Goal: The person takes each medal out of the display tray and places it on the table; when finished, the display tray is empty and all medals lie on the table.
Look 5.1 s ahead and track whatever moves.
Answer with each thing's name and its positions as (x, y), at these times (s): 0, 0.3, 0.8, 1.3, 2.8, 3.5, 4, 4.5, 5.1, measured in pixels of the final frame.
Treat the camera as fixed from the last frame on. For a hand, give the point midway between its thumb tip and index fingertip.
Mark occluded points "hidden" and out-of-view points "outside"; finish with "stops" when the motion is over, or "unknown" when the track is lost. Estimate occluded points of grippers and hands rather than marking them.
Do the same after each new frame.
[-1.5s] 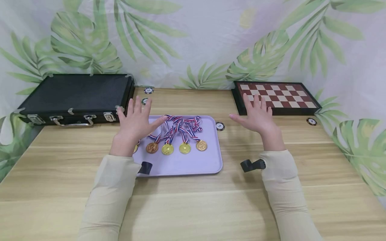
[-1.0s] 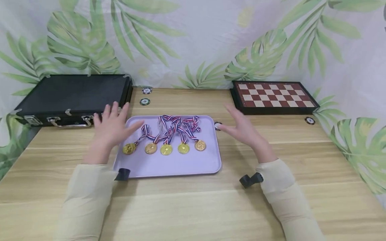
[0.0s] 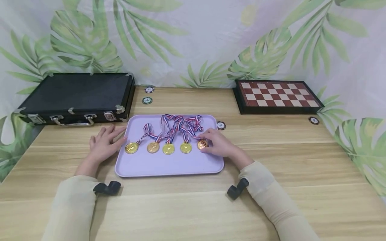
bronze medal with striped ribbon: (203, 145) (203, 142) (215, 131) (245, 114) (235, 144) stops
right hand: (193, 143) (192, 141) (206, 131) (233, 113) (226, 143) (223, 134) (180, 141) (178, 146) (178, 144)

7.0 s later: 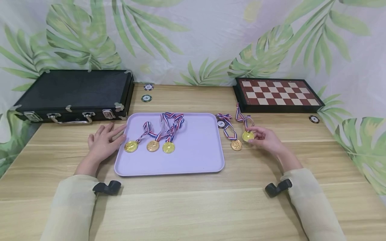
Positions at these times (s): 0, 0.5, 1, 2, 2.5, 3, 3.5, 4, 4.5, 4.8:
gold medal with striped ribbon: (249, 137) (250, 143) stops
gold medal with striped ribbon: (169, 147) (169, 147) (169, 147) (168, 148) (171, 149) (174, 150) (178, 152) (206, 139) (267, 99) (276, 83)
right hand: (239, 135) (241, 142) (240, 137) (161, 146) (164, 149) (167, 149) (169, 150) (199, 137) (258, 98) (267, 82)

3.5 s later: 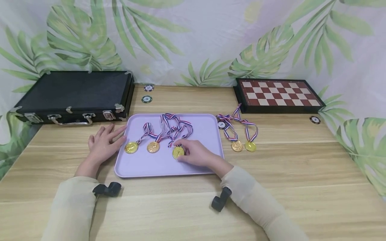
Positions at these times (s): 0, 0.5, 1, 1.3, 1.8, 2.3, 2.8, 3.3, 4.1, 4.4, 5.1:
gold medal with striped ribbon: (178, 153) (207, 140) (268, 100) (277, 84) (264, 124) (264, 140) (266, 144) stops
right hand: (169, 151) (199, 138) (258, 99) (267, 83) (256, 121) (255, 138) (257, 142) (247, 129) (150, 141) (146, 146) (149, 149)

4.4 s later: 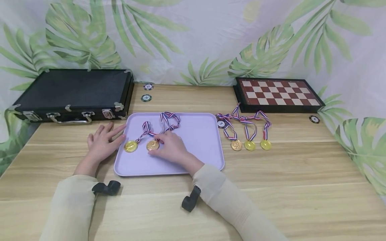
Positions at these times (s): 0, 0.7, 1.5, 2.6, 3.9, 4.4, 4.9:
bronze medal with striped ribbon: (153, 146) (155, 148) (180, 138) (300, 75) (280, 143) stops
right hand: (146, 145) (149, 148) (173, 136) (293, 73) (274, 139) (276, 138) (239, 114)

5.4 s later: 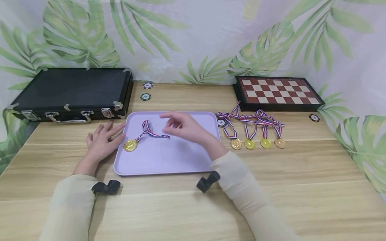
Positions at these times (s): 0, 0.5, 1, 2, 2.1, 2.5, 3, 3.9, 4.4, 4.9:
gold medal with striped ribbon: (130, 145) (130, 145) (131, 147) (170, 137) (188, 132) (243, 121) (308, 82) (294, 129) (294, 140) (298, 141)
right hand: (157, 123) (127, 142) (122, 146) (163, 135) (181, 131) (235, 119) (299, 81) (284, 127) (283, 139) (284, 139)

